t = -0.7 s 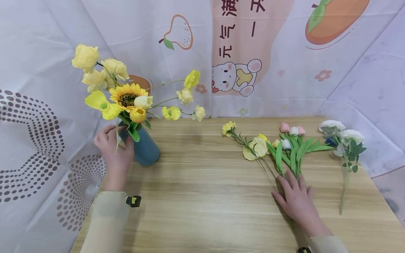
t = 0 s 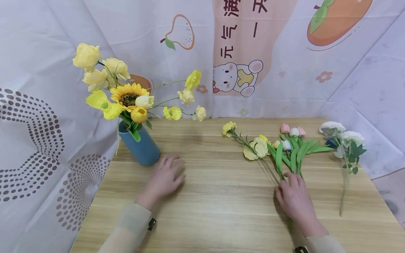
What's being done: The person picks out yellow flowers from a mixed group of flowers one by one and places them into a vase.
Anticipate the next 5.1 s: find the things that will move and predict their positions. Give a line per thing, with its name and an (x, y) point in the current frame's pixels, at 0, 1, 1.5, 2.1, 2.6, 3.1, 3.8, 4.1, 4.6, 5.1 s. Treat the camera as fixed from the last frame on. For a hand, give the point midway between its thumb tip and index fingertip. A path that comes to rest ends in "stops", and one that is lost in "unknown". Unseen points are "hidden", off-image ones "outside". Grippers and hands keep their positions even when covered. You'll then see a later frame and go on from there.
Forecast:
left hand: (186, 169) (190, 178) (190, 179) (207, 175) (228, 182) (241, 196) (206, 183) (197, 179) (211, 165) (206, 164)
right hand: (284, 190) (244, 200) (260, 190) (277, 186) stops

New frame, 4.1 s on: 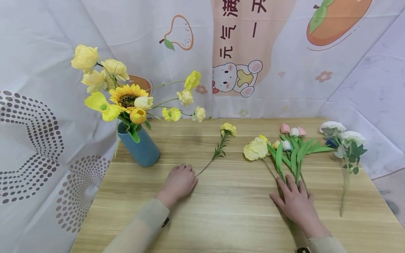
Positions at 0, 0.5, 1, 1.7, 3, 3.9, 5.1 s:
yellow carnation: (228, 129) (228, 130) (231, 133) (239, 151) (223, 135) (202, 157) (146, 141)
left hand: (197, 180) (211, 166) (206, 164) (182, 149) (158, 131) (144, 133) (117, 137)

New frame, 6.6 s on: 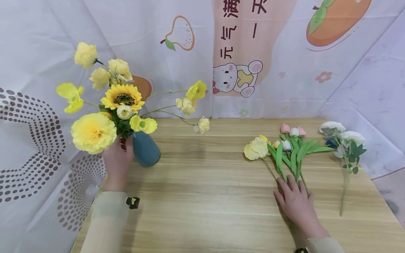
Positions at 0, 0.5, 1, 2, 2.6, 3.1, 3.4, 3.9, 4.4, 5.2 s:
pale yellow poppy: (256, 149) (256, 149) (254, 148) (244, 153) (244, 153) (243, 153) (243, 155) (241, 161) (242, 164) (220, 141)
left hand: (128, 137) (144, 147) (182, 161) (202, 177) (236, 184) (249, 195) (231, 185) (220, 170) (219, 170) (186, 133)
right hand: (282, 187) (287, 194) (270, 196) (266, 189) (279, 187) stops

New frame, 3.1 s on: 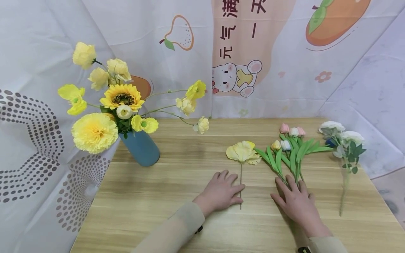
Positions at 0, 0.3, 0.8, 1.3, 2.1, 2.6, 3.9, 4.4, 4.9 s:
pale yellow poppy: (243, 153) (243, 155) (241, 161) (241, 164) (219, 141) (200, 123) (150, 105) (147, 116) (140, 121)
left hand: (248, 195) (231, 185) (220, 170) (219, 170) (186, 133) (163, 123) (137, 123) (131, 134) (130, 136)

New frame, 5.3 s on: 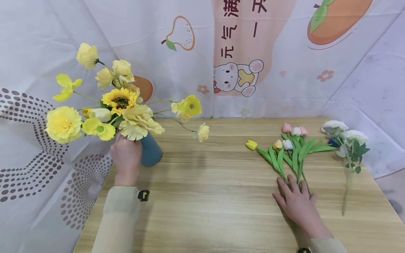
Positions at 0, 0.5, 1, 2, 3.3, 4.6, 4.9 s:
left hand: (133, 135) (147, 140) (194, 170) (196, 181) (197, 181) (252, 210) (254, 210)
right hand: (281, 187) (289, 184) (293, 190) (277, 188) (268, 190) (284, 190) (283, 190)

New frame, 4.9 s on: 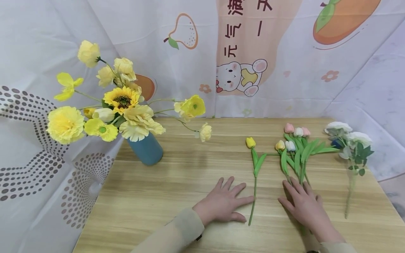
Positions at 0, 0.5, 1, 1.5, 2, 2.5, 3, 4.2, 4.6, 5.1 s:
yellow tulip: (251, 143) (253, 140) (260, 151) (258, 157) (259, 157) (258, 164) (256, 168) (207, 128) (180, 101) (182, 114)
left hand: (256, 212) (245, 205) (219, 189) (218, 178) (224, 175) (220, 176) (208, 165) (161, 119) (156, 114) (147, 121)

